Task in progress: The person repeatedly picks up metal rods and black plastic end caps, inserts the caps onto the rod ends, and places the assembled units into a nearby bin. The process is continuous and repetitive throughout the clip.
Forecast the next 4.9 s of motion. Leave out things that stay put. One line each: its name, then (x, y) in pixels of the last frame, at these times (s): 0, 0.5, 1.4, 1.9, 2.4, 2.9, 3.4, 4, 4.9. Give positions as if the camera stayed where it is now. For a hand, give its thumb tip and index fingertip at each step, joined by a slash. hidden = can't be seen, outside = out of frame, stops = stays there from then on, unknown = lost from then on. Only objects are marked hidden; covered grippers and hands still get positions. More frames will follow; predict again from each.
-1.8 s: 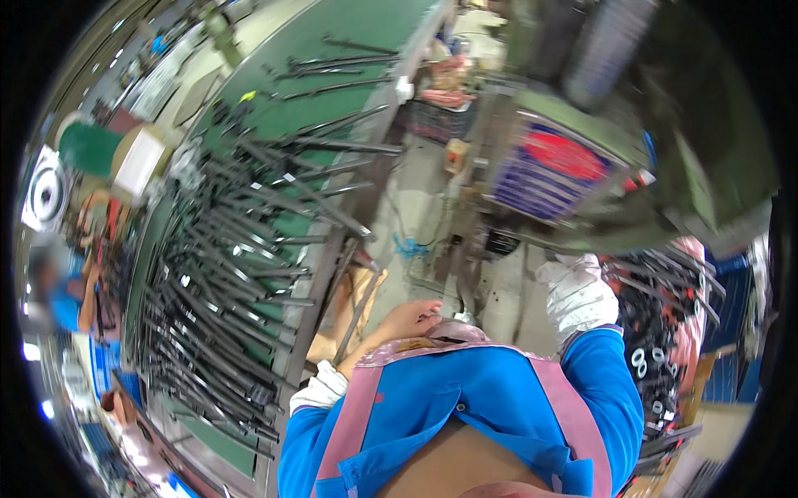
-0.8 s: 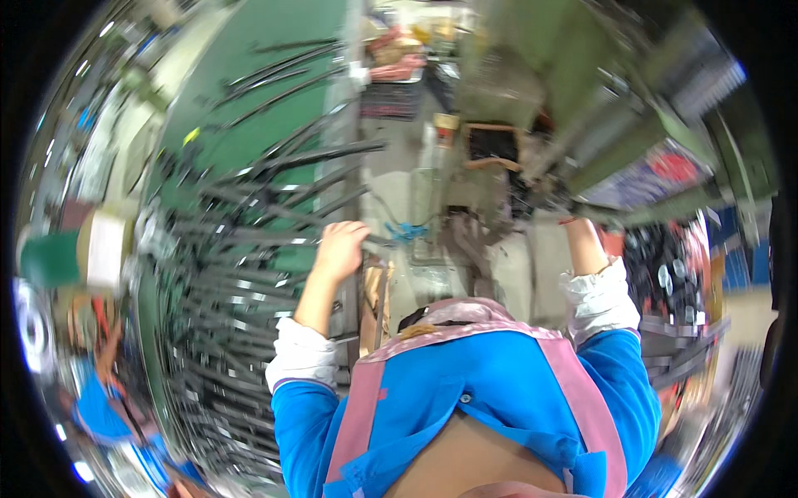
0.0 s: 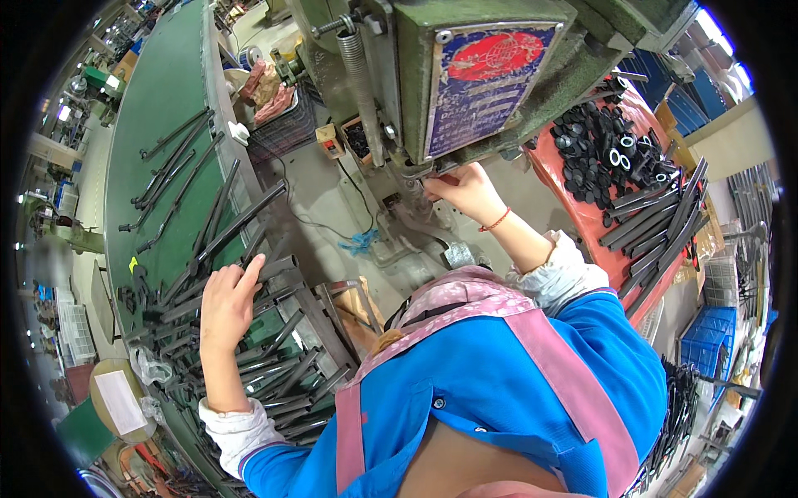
bent dark metal tube with round hinge bracket: (217, 295) (283, 298) (346, 297) (337, 292) (321, 311) (320, 315) (314, 270) (321, 259) (300, 262)
black plastic joint with white ring: hidden hidden (619, 167) (586, 163) (470, 248) (459, 242) (456, 193) (445, 196) (448, 184)
left hand: (256, 289)/(262, 256) (347, 295)/(354, 264) (410, 285)/(417, 258) (403, 274)/(410, 243) (389, 283)/(393, 249) (398, 281)/(400, 250) (401, 223)/(399, 205) (398, 213)/(394, 209) (358, 241)/(347, 226)
right hand: (427, 185)/(428, 188) (424, 211)/(428, 203) (604, 153)/(617, 165) (595, 167)/(577, 156) (481, 259)/(469, 228) (470, 251)/(453, 224) (458, 175)/(447, 167) (442, 171)/(430, 160) (454, 157)/(445, 149)

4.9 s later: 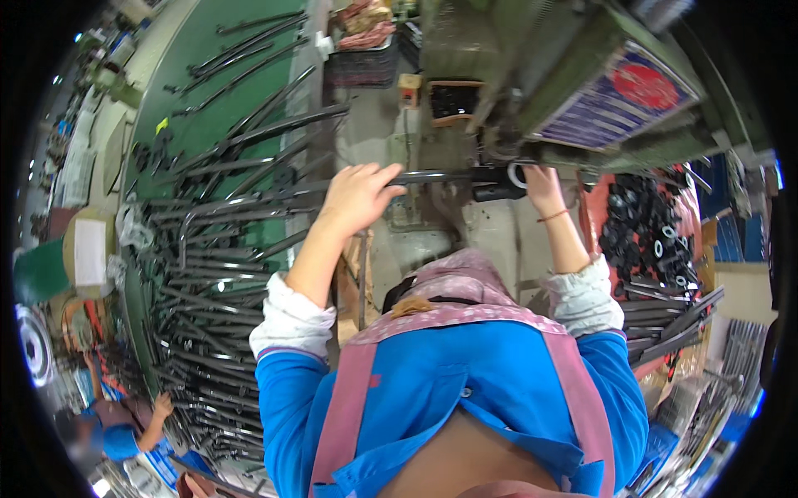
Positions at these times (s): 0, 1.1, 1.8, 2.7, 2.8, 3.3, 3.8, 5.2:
bent dark metal tube with round hinge bracket: (330, 186) (331, 267) (342, 267) (324, 271) (323, 274) (323, 277) (314, 272) (307, 226)
black plastic joint with white ring: (505, 181) (509, 220) (509, 218) (500, 251) (499, 255) (499, 267) (494, 278) (475, 268)
bent dark metal tube with plastic end socket: (239, 210) (239, 210) (239, 210) (239, 210) (239, 210) (239, 210) (239, 210) (233, 253)
left hand: (399, 190)/(396, 171) (397, 263)/(392, 239) (407, 263)/(400, 240) (403, 275)/(397, 251) (401, 278)/(396, 255) (399, 286)/(396, 263) (394, 288)/(391, 262) (250, 253)/(246, 225)
right hand: (519, 161)/(515, 149) (459, 101)/(460, 97) (472, 96)/(474, 92) (503, 160)/(506, 159) (503, 157)/(506, 160) (500, 150)/(501, 149) (497, 202)/(500, 194) (483, 265)/(479, 251)

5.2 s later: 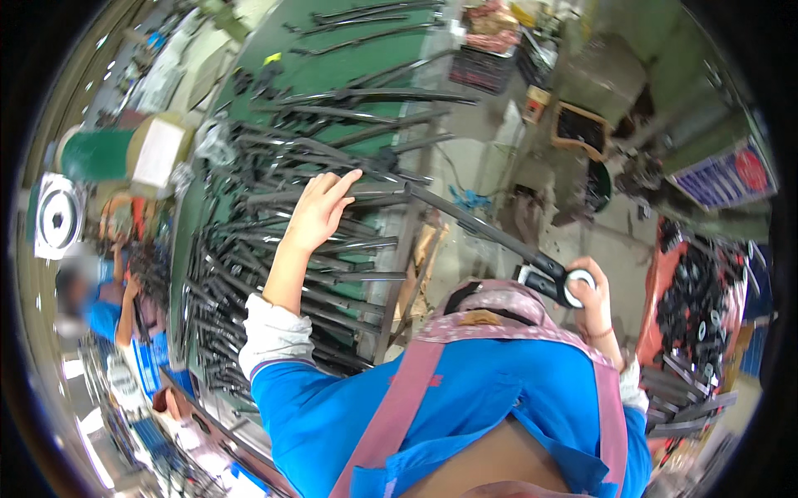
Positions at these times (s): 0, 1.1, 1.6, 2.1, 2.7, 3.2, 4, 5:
bent dark metal tube with round hinge bracket: (418, 193) (439, 196) (459, 179) (468, 136) (468, 152) (465, 154) (454, 185) (501, 249)
black plastic joint with white ring: (561, 284) (575, 256) (604, 238) (602, 206) (597, 210) (601, 207) (623, 223) (636, 290)
bent dark metal tube with plastic end socket: (324, 195) (418, 238) (447, 212) (469, 174) (468, 188) (454, 185) (455, 216) (493, 283)
left hand: (350, 199)/(359, 170) (488, 260)/(502, 238) (478, 207)/(506, 176) (497, 168)/(532, 140) (498, 182)/(524, 155) (455, 177)/(469, 147) (451, 211)/(475, 181) (511, 274)/(529, 247)
right hand: (571, 283)/(568, 271) (579, 252)/(574, 238) (604, 236)/(600, 219) (622, 178)/(622, 170) (618, 176)/(618, 169) (619, 176)/(618, 167) (646, 192)/(638, 184) (589, 122)/(590, 122)

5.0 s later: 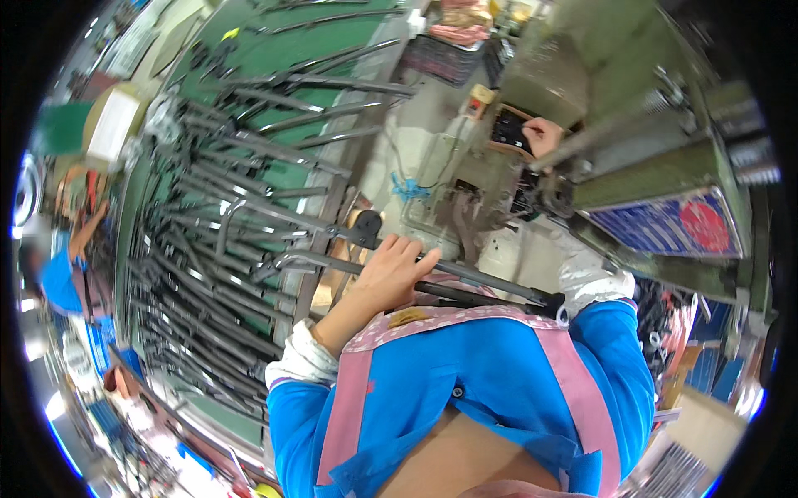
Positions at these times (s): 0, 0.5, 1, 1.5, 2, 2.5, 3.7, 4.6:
bent dark metal tube with round hinge bracket: (405, 254) (403, 249) (395, 250) (403, 257) (453, 273) (471, 298) (502, 325) (435, 301)
black plastic joint with white ring: (552, 306) (534, 317) (525, 325) (520, 354) (566, 366) (559, 354) hidden hidden
bent dark metal tube with plastic end socket: (405, 284) (400, 277) (394, 279) (398, 284) (452, 306) (473, 318) (506, 345) (427, 323)
long curved flat dark metal tube: hidden hidden hidden hidden hidden (613, 416) (660, 356) (556, 316)
left hand: (416, 279)/(435, 254) (400, 274)/(435, 250) (393, 271)/(423, 253) (396, 278)/(427, 264) (423, 279)/(443, 236) (441, 288)/(454, 253) (467, 316)/(492, 292) (390, 292)/(415, 258)
right hand: (526, 125)/(529, 125) (514, 206)/(515, 209) (518, 218)/(525, 208) (504, 246)/(514, 240) (486, 328)/(493, 305) (600, 417)/(604, 414) (618, 315)/(626, 296) (477, 293)/(477, 268)

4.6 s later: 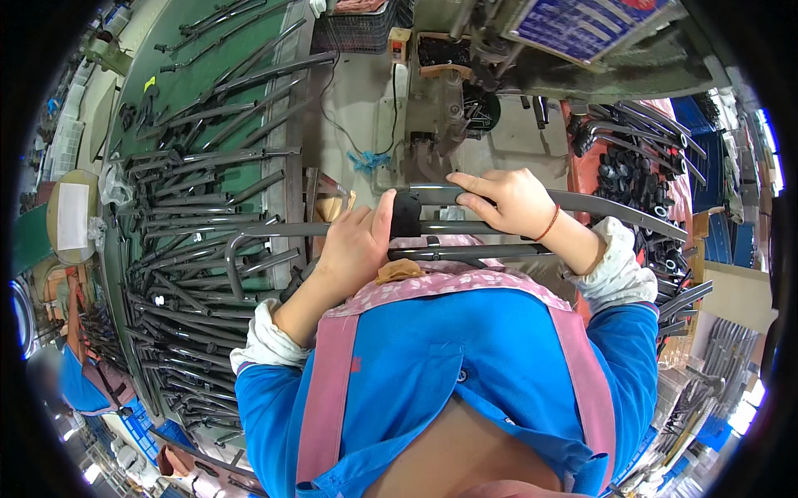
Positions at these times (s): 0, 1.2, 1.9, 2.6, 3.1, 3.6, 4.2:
bent dark metal tube with round hinge bracket: (424, 228) (458, 199) (453, 191) (462, 167) (483, 136) (485, 137) (475, 148)
bent dark metal tube with plastic end socket: (424, 254) (463, 223) (460, 219) (482, 202) (492, 174) (493, 176) (479, 187)
long curved flat dark metal tube: (555, 199) (574, 174) (570, 178) (579, 160) (597, 141) (597, 145) (590, 155)
left hand: (376, 236)/(387, 188) (411, 208)/(422, 162) (431, 178)/(427, 155) (442, 132)/(438, 132) (464, 100)/(448, 112) (467, 96)/(452, 105) (451, 111)/(440, 115)
right hand: (464, 203)/(455, 179) (490, 175)/(479, 153) (483, 181)/(474, 163) (489, 157)/(481, 138) (515, 127)/(508, 108) (513, 130)/(509, 111) (501, 132)/(496, 112)

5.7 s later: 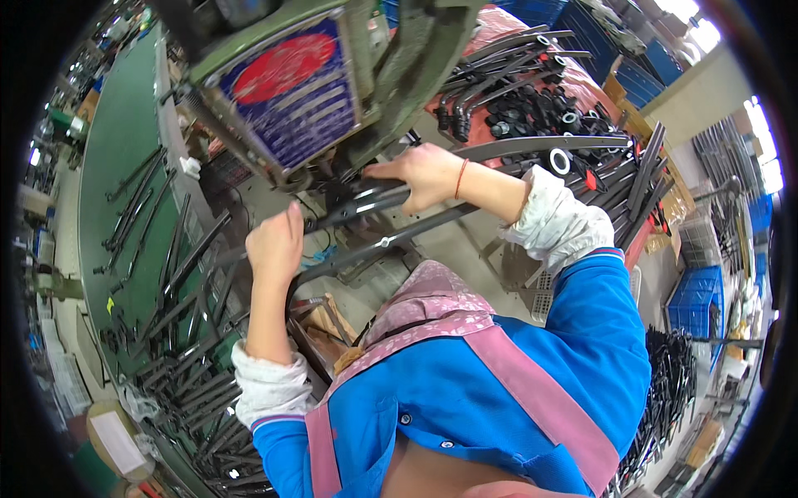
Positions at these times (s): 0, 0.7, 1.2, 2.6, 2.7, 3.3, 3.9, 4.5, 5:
bent dark metal tube with round hinge bracket: (339, 217) (440, 252) (450, 250) (455, 242) (455, 242) (456, 239) (452, 233) (475, 130) (486, 83)
black plastic joint with white ring: (554, 163) (564, 187) hidden (564, 185) (564, 185) (565, 183) (570, 178) (582, 83) (561, 58)
bent dark metal tube with plastic end socket: (384, 243) (471, 262) (471, 266) (472, 257) (472, 257) (472, 256) (474, 249) (492, 151) (500, 101)
long curved flat dark metal tube: (486, 151) (532, 182) (527, 187) (522, 183) (522, 183) (523, 182) (528, 176) (538, 80) (531, 57)
round black plastic cap: hidden hidden hidden (436, 234) (436, 234) (437, 233) (427, 229) (451, 126) (469, 82)
left hand: (296, 206)/(291, 231) (424, 259)/(404, 270) (432, 258)/(413, 268) (443, 257)/(422, 256) (443, 257)/(422, 255) (444, 256)/(424, 256) (429, 227)/(411, 249) (450, 127)/(439, 145) (475, 87)/(460, 97)
right hand: (409, 205)/(368, 174) (474, 199)/(471, 190) (490, 132)/(493, 130) (442, 227)/(445, 222) (442, 226)/(446, 221) (443, 226)/(452, 218) (522, 204)/(504, 200) (536, 98)/(521, 95) (521, 71)/(519, 79)

